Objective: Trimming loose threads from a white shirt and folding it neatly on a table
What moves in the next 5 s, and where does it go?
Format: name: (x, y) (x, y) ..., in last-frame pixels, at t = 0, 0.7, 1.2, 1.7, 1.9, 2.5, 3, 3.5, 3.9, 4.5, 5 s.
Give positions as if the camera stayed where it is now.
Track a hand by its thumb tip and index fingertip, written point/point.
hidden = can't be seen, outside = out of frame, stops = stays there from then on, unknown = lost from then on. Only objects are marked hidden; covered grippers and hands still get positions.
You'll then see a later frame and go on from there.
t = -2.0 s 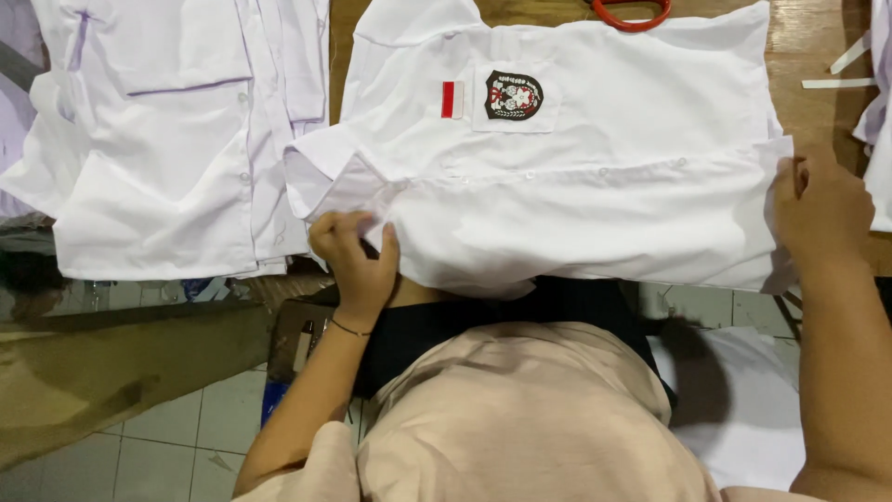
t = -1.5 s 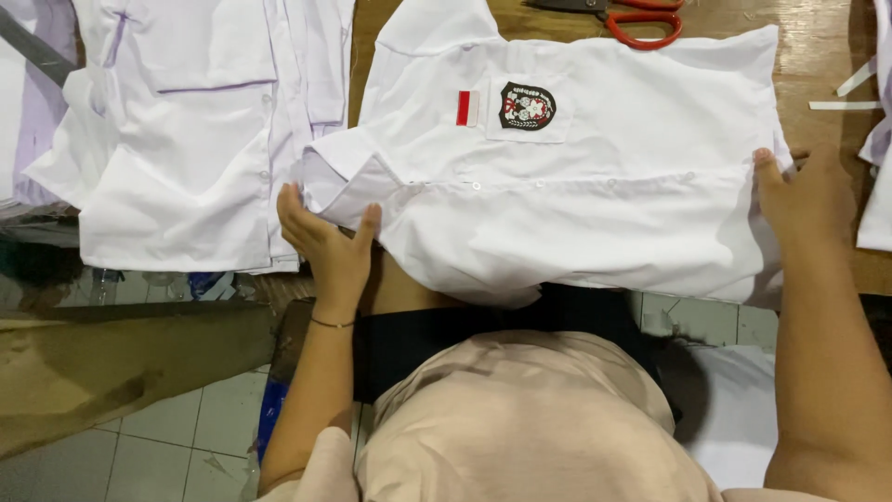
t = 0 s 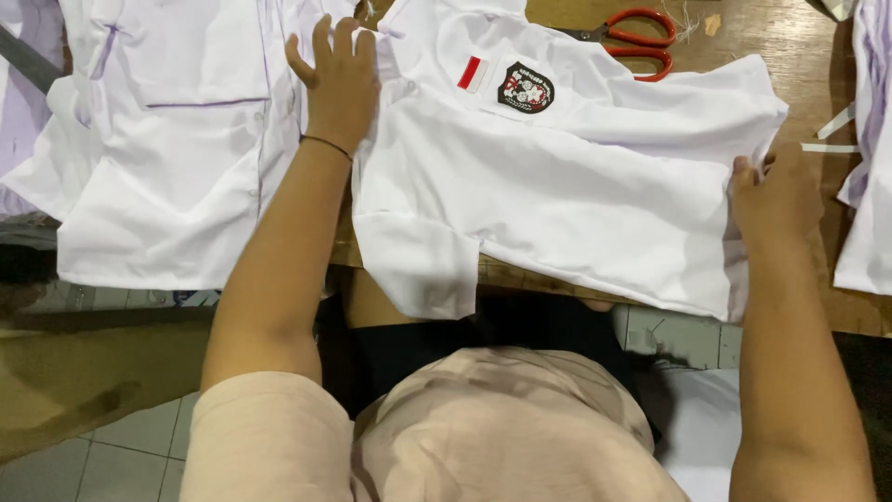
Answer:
red-handled scissors: (613, 39) (613, 39) (633, 13) outside (741, 126) (636, 262) (631, 265) (633, 272) (647, 291) (649, 296) (637, 297)
left hand: (361, 77)/(365, 42) (612, 122)/(618, 98) (624, 44)/(631, 37) (673, 28)/(705, 0) (574, 182)/(586, 177) (534, 253)/(537, 248) (524, 264)/(501, 271) (544, 274)/(552, 264) (554, 266)/(551, 271) (544, 270)/(554, 266) (542, 266)/(542, 270)
right hand: (744, 159)/(770, 168) (639, 82)/(642, 80) (640, 64)/(636, 15) (735, 31)/outside (693, 173)/(709, 158) (609, 291)/(645, 270) (621, 293)/(647, 270) (630, 302)/(652, 274) (634, 326)/(668, 290) (638, 331)/(677, 304) (632, 331)/(665, 295)

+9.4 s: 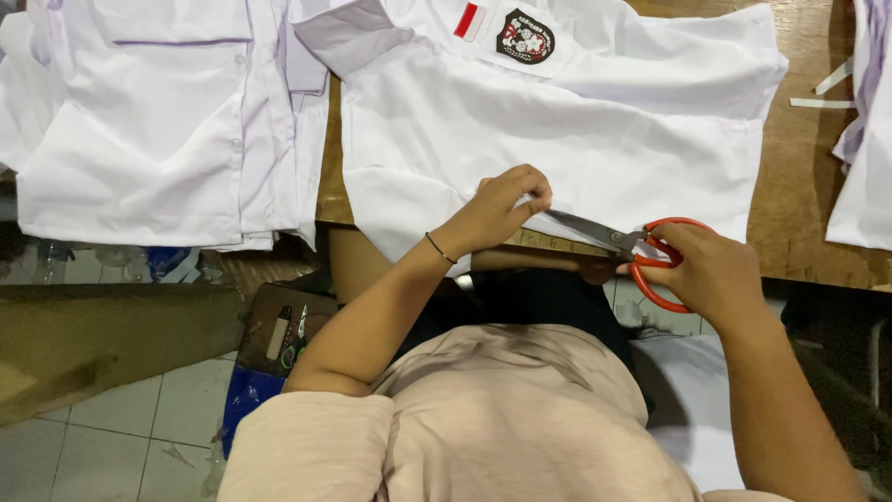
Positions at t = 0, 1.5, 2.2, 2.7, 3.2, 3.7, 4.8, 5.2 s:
white shirt with badge and flag patch: (539, 113) (505, 111) (518, 110) (502, 89) (487, 69) (493, 73) (486, 67) (484, 67)
red-handled scissors: (627, 243) (552, 189) (548, 186) (496, 61) (479, 35) (480, 45) stops
left hand: (545, 202)/(545, 208) (387, 155)/(385, 130) (390, 50)/(390, 34) (388, 31)/(388, 36) (386, 40)/(385, 24) (388, 35)/(385, 36) stops
right hand: (631, 270)/(656, 239) (536, 217)/(569, 205) (538, 218)/(561, 201) (495, 92)/(521, 47) (483, 61)/(501, 21) (484, 69)/(502, 35) (485, 76)/(499, 40) (484, 78)/(499, 42)

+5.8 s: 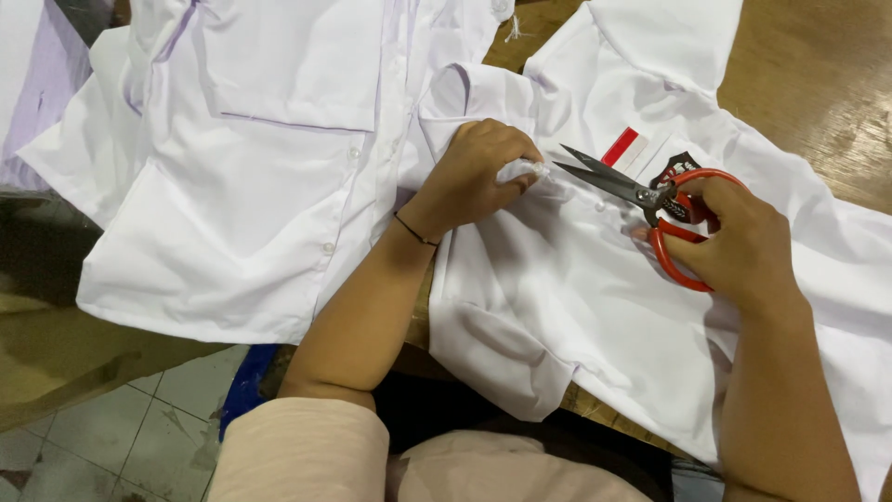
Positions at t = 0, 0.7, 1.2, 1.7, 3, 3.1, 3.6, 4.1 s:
white shirt with badge and flag patch: (652, 262) (682, 284) (688, 282) (690, 276) (699, 295) (702, 295) (691, 289) (697, 286)
red-handled scissors: (651, 199) (727, 256) (694, 258) (693, 258) (825, 267) (825, 274) (788, 307) (776, 308)
left hand: (534, 177)/(538, 166) (604, 233)/(605, 211) (604, 221)/(601, 219) (604, 218)/(602, 216) (651, 238)/(655, 209) (676, 255)/(683, 230) (659, 283)/(673, 262) (688, 267)/(696, 252)
right hand: (643, 238)/(682, 202) (717, 298)/(750, 263) (691, 294)/(726, 257) (689, 287)/(726, 264) (812, 310)/(846, 276) (807, 316)/(843, 283) (769, 342)/(819, 314) (762, 333)/(805, 309)

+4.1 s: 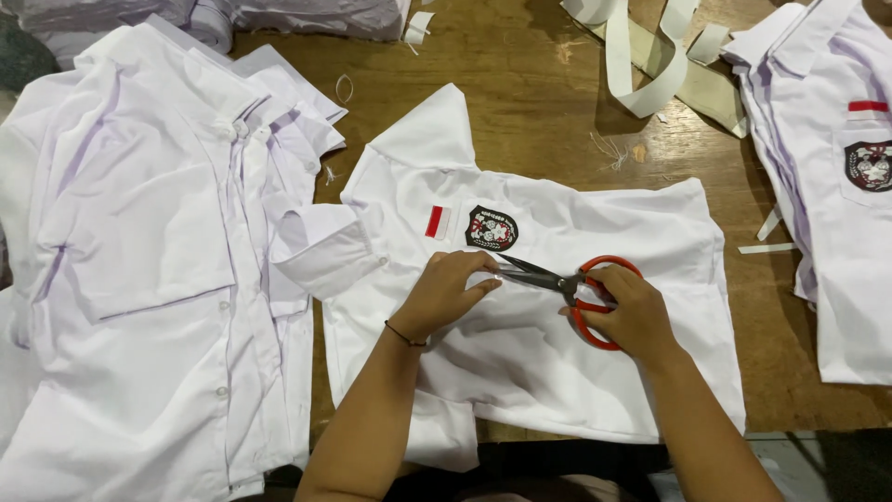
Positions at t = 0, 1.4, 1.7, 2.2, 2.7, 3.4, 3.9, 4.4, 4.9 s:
red-handled scissors: (569, 284) (575, 285) (580, 287) (576, 292) (579, 294) (580, 294) (583, 294) (611, 272) (631, 260)
left hand: (496, 282)/(498, 270) (503, 280)/(497, 270) (503, 278)/(496, 268) (502, 277)/(497, 267) (503, 279)/(496, 268) (505, 280)/(500, 269) (505, 280)/(501, 268) (500, 279)/(500, 261) (566, 292)/(561, 272)
right hand: (573, 306)/(582, 277) (583, 302)/(592, 277) (585, 305)/(594, 277) (583, 308)/(594, 285) (581, 311)/(594, 284) (585, 310)/(595, 283) (582, 312)/(597, 285) (595, 298)/(630, 269) (626, 279)/(651, 258)

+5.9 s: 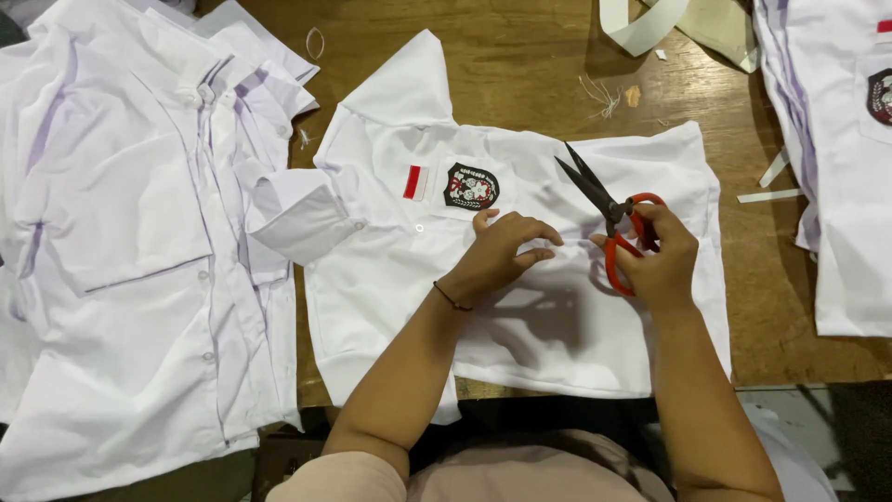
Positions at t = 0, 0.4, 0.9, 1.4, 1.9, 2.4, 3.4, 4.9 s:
red-handled scissors: (615, 213) (637, 243) (624, 264) (628, 266) (655, 253) (673, 256) (686, 295) (705, 284)
left hand: (553, 257)/(557, 243) (551, 245)/(542, 226) (551, 240)/(534, 218) (554, 241)/(533, 212) (549, 246)/(555, 222) (576, 266)/(608, 244) (615, 262)/(613, 251) (621, 257)/(615, 249)
right hand: (605, 234)/(632, 212) (638, 275)/(657, 233) (614, 294)/(650, 264) (618, 296)/(656, 262) (663, 286)/(676, 252) (657, 285)/(686, 264) (672, 323)/(716, 296) (692, 313)/(729, 282)

